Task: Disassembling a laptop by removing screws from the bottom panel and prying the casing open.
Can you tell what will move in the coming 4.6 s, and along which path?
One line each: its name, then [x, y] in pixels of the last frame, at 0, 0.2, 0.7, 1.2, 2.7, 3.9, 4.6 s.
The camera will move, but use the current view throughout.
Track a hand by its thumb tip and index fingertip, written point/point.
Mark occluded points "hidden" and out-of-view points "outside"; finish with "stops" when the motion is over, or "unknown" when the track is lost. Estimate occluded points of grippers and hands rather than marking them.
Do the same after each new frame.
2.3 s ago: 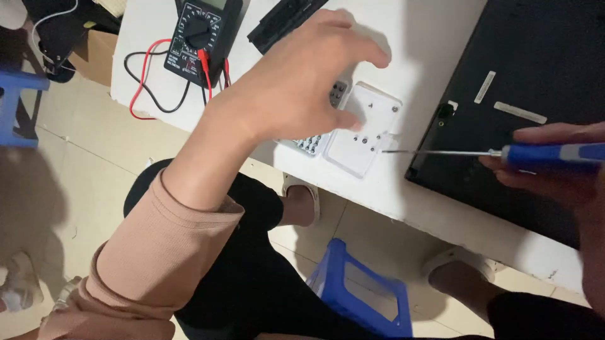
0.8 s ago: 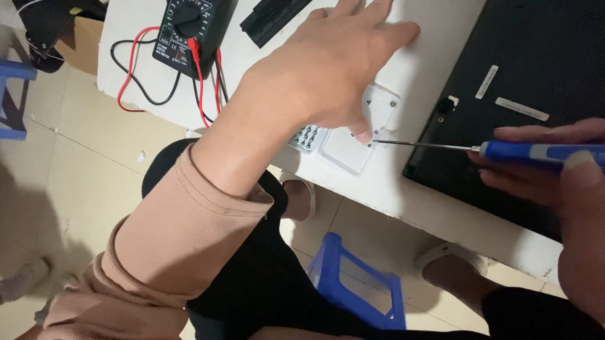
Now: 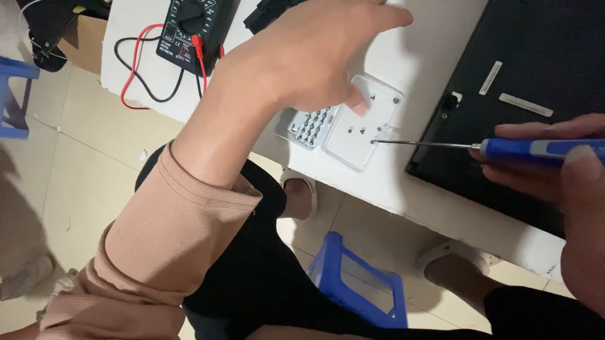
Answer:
blue-handled screwdriver: [509, 149] [501, 148] [505, 145] [535, 128] [529, 118] [518, 136] [538, 129]
left hand: [356, 110]/[399, 16] [362, 102]/[391, 29] [364, 89]/[396, 5] [362, 149]/[406, 104] [355, 96]/[356, 103] [347, 93]/[367, 106] [422, 82]/[411, 87]
right hand: [568, 144]/[535, 134] [551, 147]/[519, 133] [564, 152]/[526, 137] [481, 268]/[573, 102] [536, 193]/[569, 114] [569, 133]/[547, 119] outside/[589, 112]

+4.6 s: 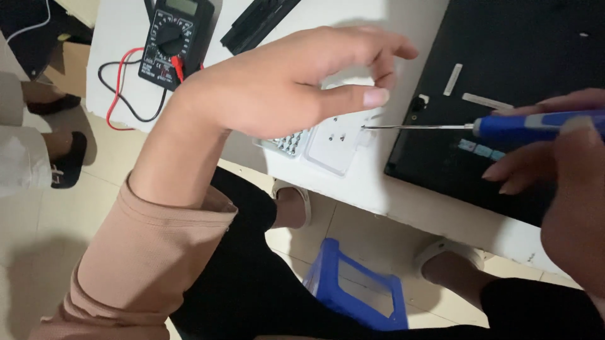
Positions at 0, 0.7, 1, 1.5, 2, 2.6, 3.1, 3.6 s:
blue-handled screwdriver: [499, 127] [521, 130] [520, 128] [476, 144] [453, 144] [491, 118] [486, 121] [497, 114]
small dark screw: hidden hidden hidden hidden hidden [347, 122] [345, 124] [362, 117]
left hand: [380, 91]/[371, 96] [390, 106]/[391, 116] [388, 108]/[385, 115] [331, 99]/[321, 109] [327, 91]/[318, 110] [340, 138]/[340, 131] [335, 148]/[343, 123] [354, 116]/[315, 125]
right hand: [570, 116]/[543, 108] [570, 116]/[553, 101] [578, 112]/[552, 100] [515, 140]/[510, 120] [498, 140]/[486, 125] [564, 113]/[530, 103] [560, 111]/[527, 104] [566, 112]/[537, 102]

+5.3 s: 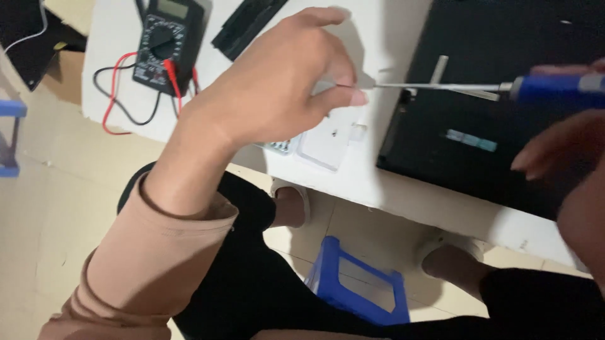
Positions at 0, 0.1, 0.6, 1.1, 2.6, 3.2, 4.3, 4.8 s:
blue-handled screwdriver: [529, 89] [551, 72] outside outside outside outside outside outside
left hand: [367, 99]/[335, 107] [378, 80]/[334, 101] [460, 123]/[447, 131] [532, 197]/[530, 203] [551, 189]/[520, 198] [501, 186]/[521, 201] [521, 200]/[523, 206] [518, 201]/[520, 201]
right hand: [528, 185]/[529, 143] [584, 128]/[533, 127] outside outside outside outside outside outside

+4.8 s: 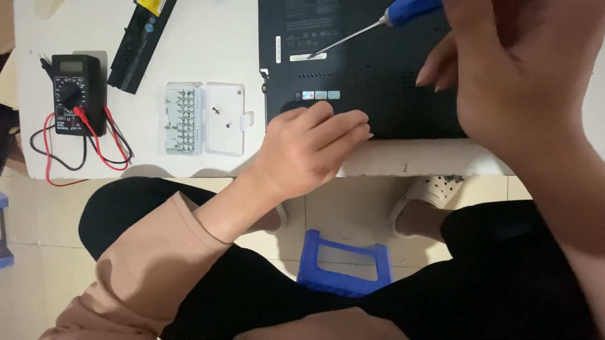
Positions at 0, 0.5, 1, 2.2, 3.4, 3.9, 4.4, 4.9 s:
blue-handled screwdriver: [401, 12] [401, 14] [402, 17] [413, 20] hidden [470, 88] [458, 83] [454, 97]
left hand: [357, 129]/[363, 129] [366, 128]/[370, 129] [365, 129]/[368, 134] [369, 137]/[364, 137] [369, 135]/[352, 113] stops
right hand: outside/[452, 16] outside/[456, 26] outside/[447, 13] outside unknown

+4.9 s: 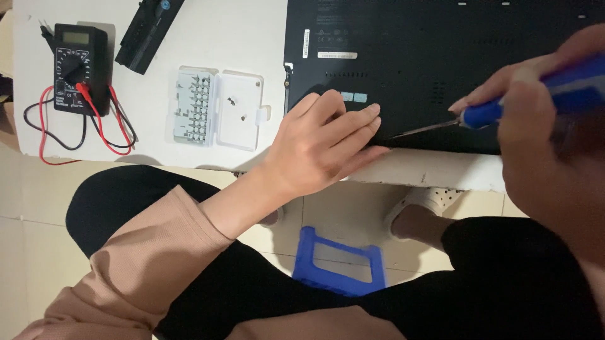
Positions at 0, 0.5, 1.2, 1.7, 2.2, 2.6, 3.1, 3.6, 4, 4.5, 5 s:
blue-handled screwdriver: [492, 113] [513, 132] [507, 121] [498, 118] [498, 99] [505, 134] [495, 121] [507, 113] [519, 102] [501, 73] [477, 32]
left hand: [391, 144]/[376, 123] [395, 144]/[386, 130] [397, 148]/[389, 128] [396, 143]/[392, 137] [398, 135]/[394, 134] [396, 155]/[394, 130] [393, 154]/[392, 133] [395, 152]/[391, 138] [396, 153]/[393, 139] [389, 142]/[387, 135] [257, 71]/[261, 82]
right hand: [497, 92]/[486, 91] [465, 118]/[544, 88] [516, 76]/[547, 106] [488, 66]/[560, 93] [571, 78]/[574, 75] [516, 87]/[527, 104] [501, 77]/[521, 84] [504, 74]/[539, 73] [546, 37]/[575, 45] unknown

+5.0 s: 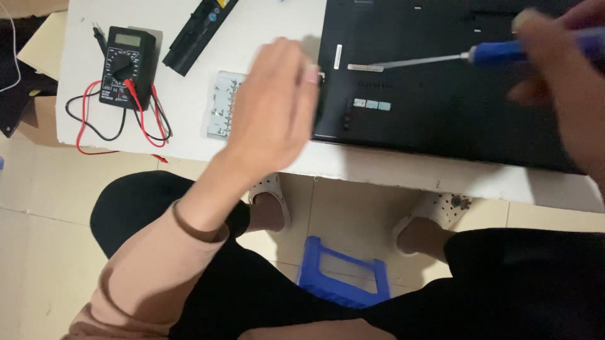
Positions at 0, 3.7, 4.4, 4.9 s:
blue-handled screwdriver: [496, 53] [386, 29] [349, 82] [389, 79]
left hand: [311, 72]/[308, 83] [360, 47]/[368, 41] [211, 64]/[206, 85] [206, 85]/[204, 97]
right hand: [523, 27]/[542, 27] [472, 39]/outside [356, 87]/[371, 52] [416, 51]/[405, 54]

